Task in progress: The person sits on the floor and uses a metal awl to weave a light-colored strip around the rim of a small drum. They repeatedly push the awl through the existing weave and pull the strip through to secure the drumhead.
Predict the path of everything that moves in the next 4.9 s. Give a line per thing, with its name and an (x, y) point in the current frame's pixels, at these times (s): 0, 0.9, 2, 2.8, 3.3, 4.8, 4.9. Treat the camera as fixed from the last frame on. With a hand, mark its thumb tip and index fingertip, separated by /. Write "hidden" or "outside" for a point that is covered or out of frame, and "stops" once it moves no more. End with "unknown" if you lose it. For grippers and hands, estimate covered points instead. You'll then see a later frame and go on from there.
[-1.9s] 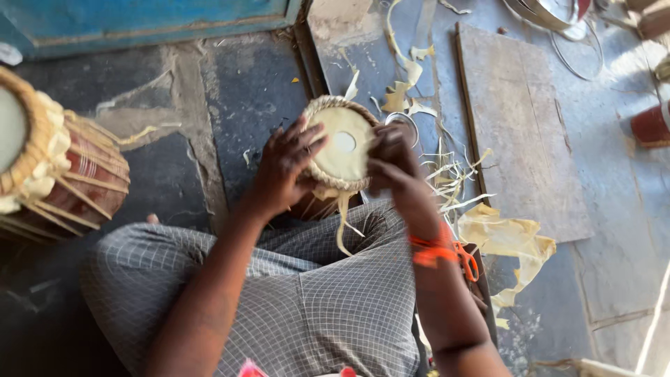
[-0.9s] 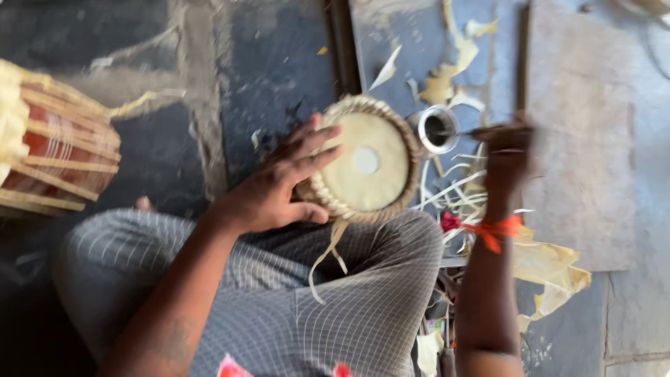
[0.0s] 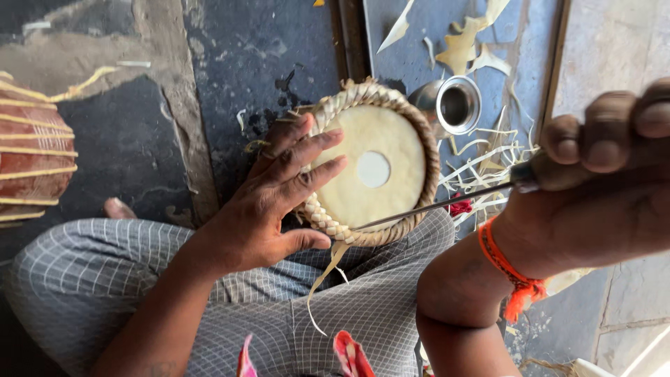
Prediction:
small drum with braided rim: (366, 168) (351, 185) (329, 212) (336, 205) (324, 196) (362, 195) (362, 195)
metal awl with wooden handle: (523, 177) (465, 173) (379, 144) (340, 164) (338, 163) (376, 170) (376, 170)
light-colored hide strip: (341, 273) (341, 273) (341, 273) (341, 273) (341, 273) (317, 260) (316, 260)
left hand: (329, 251)/(346, 163) (346, 233)/(349, 181) (320, 225)/(323, 203) (321, 252)/(302, 245) (308, 248)/(301, 242) (303, 242)/(306, 235) (304, 244)/(306, 236)
right hand: (620, 144)/(609, 136) outside/(643, 78) (446, 85)/(416, 70) (400, 119)/(401, 56) (371, 136)/(358, 62) (356, 292)/(357, 288) (348, 291)/(351, 289)

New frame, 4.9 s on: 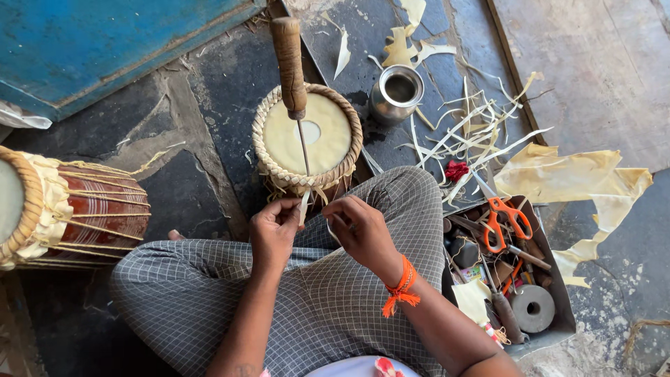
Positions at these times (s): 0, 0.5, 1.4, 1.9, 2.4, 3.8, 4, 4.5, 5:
small drum with braided rim: (307, 139) (307, 139) (300, 132) (295, 132) (301, 143) (291, 145) (291, 144) (284, 142) (274, 137)
metal awl with wooden handle: (296, 112) (296, 112) (295, 83) (332, 275) (353, 332) (353, 332) (370, 325) (424, 84) (496, 79)
light-colored hide strip: (305, 206) (306, 207) (321, 197) (321, 197) (315, 193) (312, 152) stops
left hand: (301, 205)/(303, 202) (311, 206)/(311, 206) (316, 191)/(326, 172) (306, 185)/(302, 160) (296, 189)/(294, 164) (301, 199)/(285, 181) (300, 198)/(286, 177) (299, 183)/(286, 165) (293, 161)/(282, 162)
right hand: (330, 218)/(328, 211) (322, 211)/(319, 197) (271, 74)/(305, 18) (343, 290)/(307, 267) (319, 177)/(317, 174) (353, 309)/(326, 305) (335, 362)/(313, 344) (439, 82)/(460, 60) (455, 71)/(460, 68)

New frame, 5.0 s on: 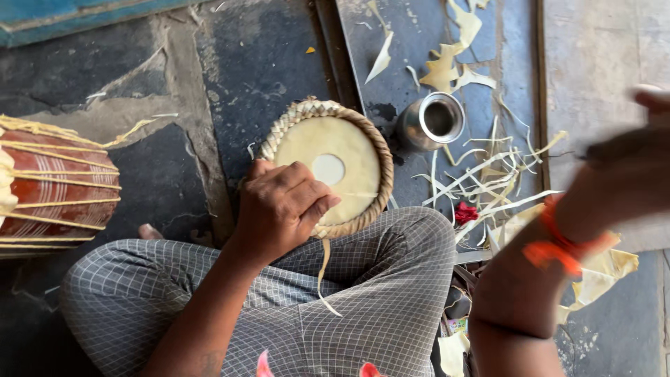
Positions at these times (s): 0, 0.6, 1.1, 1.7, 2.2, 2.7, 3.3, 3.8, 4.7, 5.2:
small drum with braided rim: (327, 170) (311, 162) (305, 158) (316, 166) (331, 175) (334, 195) (333, 180) (327, 189) (347, 186) (347, 186)
metal awl with wooden handle: (597, 154) (426, 148) (319, 136) (316, 130) (323, 142) (291, 197) (367, 124) (342, 120) (366, 149) (366, 149)
light-colored hide strip: (321, 278) (321, 278) (321, 278) (321, 278) (321, 278) (321, 278) (321, 278) (321, 278) (327, 276) (325, 263)
left hand: (340, 200)/(326, 197) (335, 197)/(321, 193) (331, 190)/(320, 189) (329, 187)/(317, 192) (337, 186)/(322, 191) (335, 190)/(330, 191) (336, 192)/(325, 189) (329, 255)/(321, 254) (318, 258)/(332, 255) (322, 243)/(327, 236)
right hand: (545, 123)/(552, 121) (569, 67)/(490, 91) outside/(378, 33) outside/(284, 46) outside/(274, 50) (245, 161)/(225, 123) (370, 54)/(389, 6) (326, 30)/outside (346, 280)/(342, 273) (361, 258)/(364, 244)

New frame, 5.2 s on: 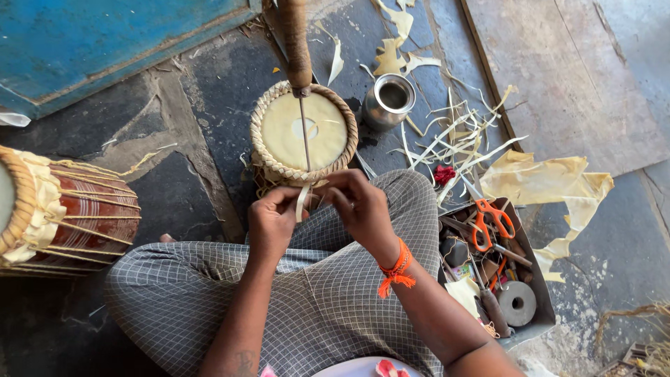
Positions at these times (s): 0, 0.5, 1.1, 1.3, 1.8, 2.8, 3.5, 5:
small drum with braided rim: (304, 134) (304, 134) (304, 134) (304, 134) (293, 124) (299, 129) (298, 127) (293, 143)
metal awl with wooden handle: (300, 89) (300, 89) (300, 89) (300, 89) (284, 50) (341, 322) stops
light-colored hide strip: (303, 203) (301, 201) (304, 198) (308, 191) (302, 184) (312, 180) (326, 147) (300, 165)
left hand: (303, 199)/(306, 193) (300, 188)/(299, 187) (307, 191)/(307, 188) (305, 184)/(287, 184) (303, 176)/(318, 167) (307, 176)/(297, 160) (313, 176)/(297, 163) (305, 194)/(287, 178)
right hand: (330, 191)/(330, 179) (338, 202)/(335, 194) (324, 186)/(327, 182) (327, 184)/(334, 181) (261, 40)/outside (313, 164)/(313, 158) (314, 161)/(313, 153) (385, 167)/(370, 174)

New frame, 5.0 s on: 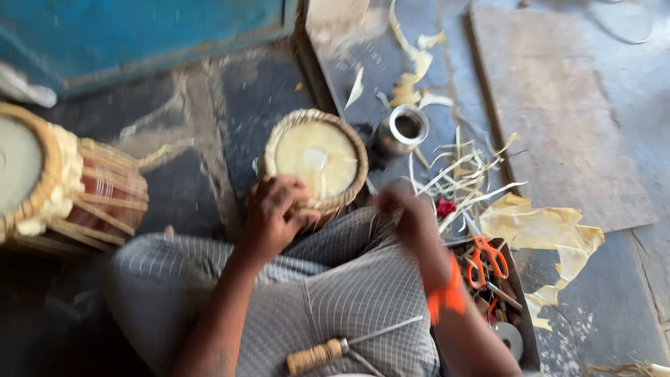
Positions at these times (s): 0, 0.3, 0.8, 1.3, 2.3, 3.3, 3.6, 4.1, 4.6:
metal awl with wooden handle: (343, 346) (348, 345) (428, 164) (376, 125) (349, 133) (419, 253) (432, 258) (416, 275) (386, 295)
left hand: (318, 212)/(303, 194) (319, 203)/(305, 187) (324, 179)/(308, 167) (323, 174)/(312, 163) (314, 166)/(312, 161) (316, 167)/(307, 158) (312, 166)/(308, 158) (309, 168)/(305, 160) (311, 161)/(302, 155)
right hand: (394, 195)/(379, 199) (316, 376)/(295, 360) (540, 132)/(503, 131) (461, 63)/(428, 79) (389, 101)/(376, 59) (452, 285)/(429, 241) (462, 281)/(442, 253) (445, 311)/(425, 277) (390, 322)/(383, 287)

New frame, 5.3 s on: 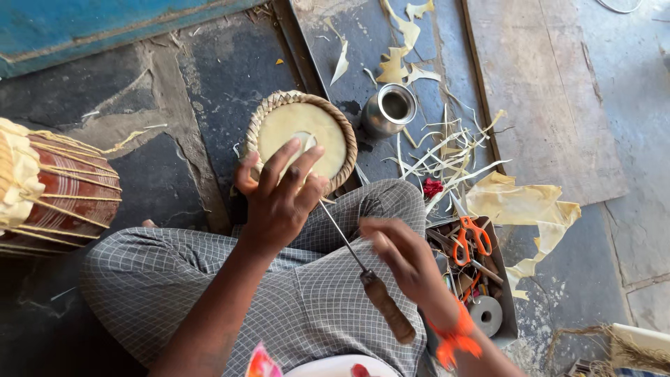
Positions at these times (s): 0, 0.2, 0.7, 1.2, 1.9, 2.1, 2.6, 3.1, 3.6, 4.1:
metal awl with wooden handle: (368, 278) (368, 278) (368, 278) (366, 276) (367, 273) (365, 274) (384, 327) (366, 319) stops
light-colored hide strip: hidden (332, 194) (320, 193) (306, 179) (306, 181) (307, 182) (305, 183) (305, 184) (330, 205) (335, 221)
left hand: (324, 178)/(316, 184) (330, 194)/(327, 194) (331, 209)/(325, 218) (301, 176)/(290, 181) (310, 177)/(298, 184) (314, 181)/(304, 183) (311, 185)/(300, 176) (299, 181)/(297, 174) (319, 183)/(305, 173) (319, 172)/(311, 170)
right hand: (378, 238)/(364, 225) (335, 211)/(331, 208) (336, 218)/(342, 216) (357, 307)/(353, 251) (364, 300)/(349, 258) (365, 290)/(342, 257) (401, 350)/(388, 329) (317, 196)/(316, 185) (345, 197)/(330, 202) (356, 260)/(357, 256)

